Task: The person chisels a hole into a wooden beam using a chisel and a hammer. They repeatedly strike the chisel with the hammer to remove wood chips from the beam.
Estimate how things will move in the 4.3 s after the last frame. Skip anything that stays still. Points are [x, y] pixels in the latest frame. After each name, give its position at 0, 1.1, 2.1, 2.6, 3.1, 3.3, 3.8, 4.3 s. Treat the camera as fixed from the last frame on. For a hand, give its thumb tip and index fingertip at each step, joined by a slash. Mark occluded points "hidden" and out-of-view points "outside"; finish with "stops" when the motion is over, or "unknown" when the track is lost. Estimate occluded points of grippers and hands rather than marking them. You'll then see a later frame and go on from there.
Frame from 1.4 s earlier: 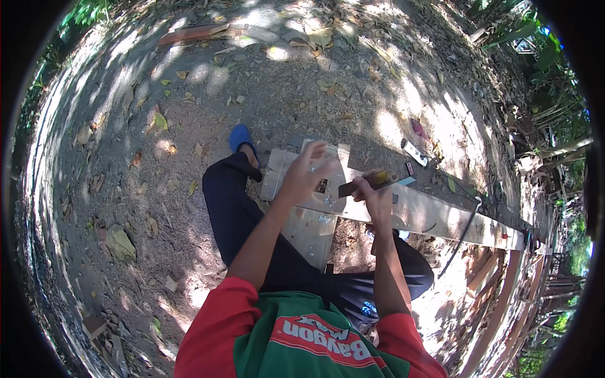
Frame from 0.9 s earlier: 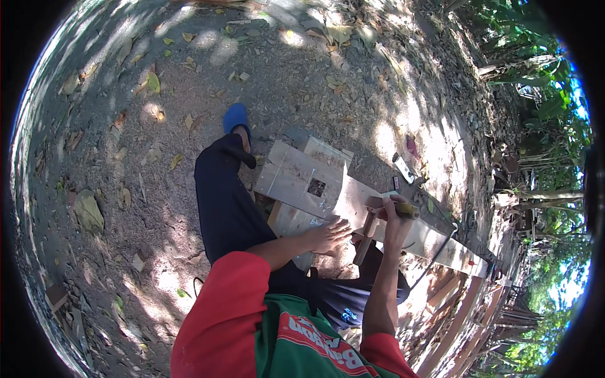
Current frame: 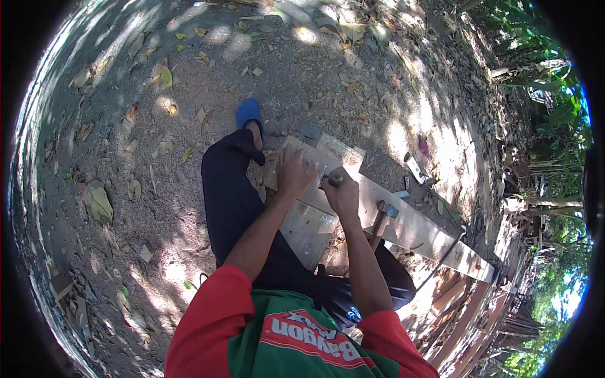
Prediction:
chisel with yellowish handle: [335, 179] [344, 192] [339, 185] [350, 189] [346, 200] [342, 200] [351, 201] [361, 199]
left hand: [314, 165]/[303, 149] [311, 174]/[307, 173] [319, 187]/[313, 184] [314, 177]/[310, 175] [317, 192]/[312, 168] [323, 194]/[322, 172] [345, 202]/[339, 175] [325, 135]/[314, 111]
right hand: [327, 181]/[333, 176] [338, 189]/[338, 188] [343, 188]/[349, 183] [359, 196]/[361, 199] [350, 207]/[357, 204] [348, 209]/[353, 205] [353, 209]/[359, 205] [367, 217]/[373, 202]

